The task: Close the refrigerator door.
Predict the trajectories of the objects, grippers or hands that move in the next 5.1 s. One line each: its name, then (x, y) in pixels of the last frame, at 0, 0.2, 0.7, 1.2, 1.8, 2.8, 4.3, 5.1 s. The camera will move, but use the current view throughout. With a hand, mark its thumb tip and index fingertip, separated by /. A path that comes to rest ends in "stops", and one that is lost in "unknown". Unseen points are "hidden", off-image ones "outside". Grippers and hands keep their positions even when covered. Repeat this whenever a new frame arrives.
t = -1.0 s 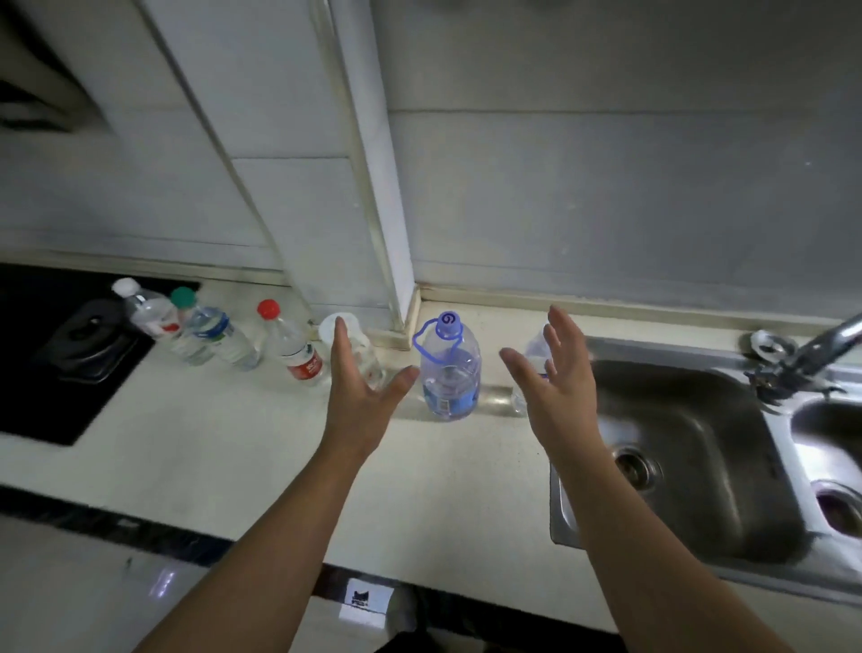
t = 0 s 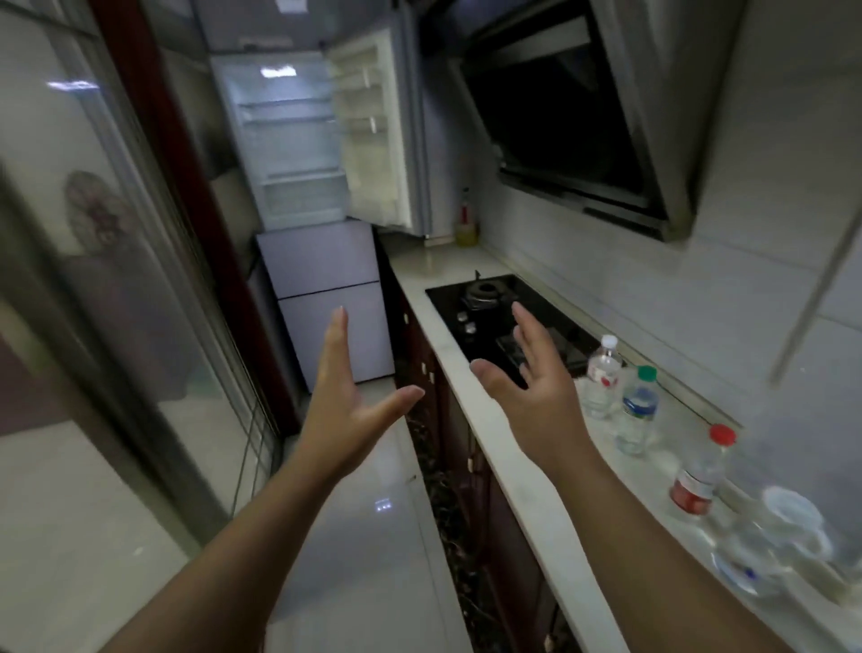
upper refrigerator door: (379, 131) (379, 131) (379, 131) (379, 131) (379, 131) (379, 131) (304, 132) (292, 125)
left hand: (424, 389)/(344, 304) (350, 348)/(281, 275) (288, 296)/(233, 243) (319, 263)/(273, 228) (322, 242)/(287, 215) (404, 205)/(387, 177) (324, 203)/(319, 178) (286, 199)/(267, 173)
right hand: (472, 362)/(511, 296) (374, 321)/(407, 265) (325, 278)/(353, 241) (350, 247)/(368, 222) (339, 229)/(352, 207) (397, 180)/(417, 163) (327, 206)/(324, 183) (296, 201)/(293, 171)

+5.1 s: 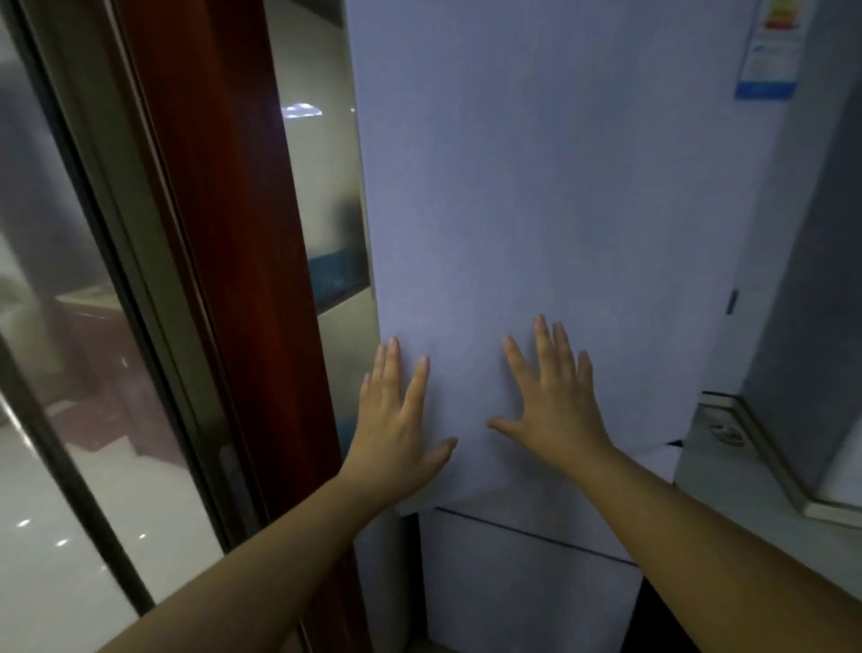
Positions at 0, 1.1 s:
left hand: (454, 439)/(420, 351) (449, 365)/(425, 305)
right hand: (488, 427)/(512, 336) (479, 348)/(496, 298)

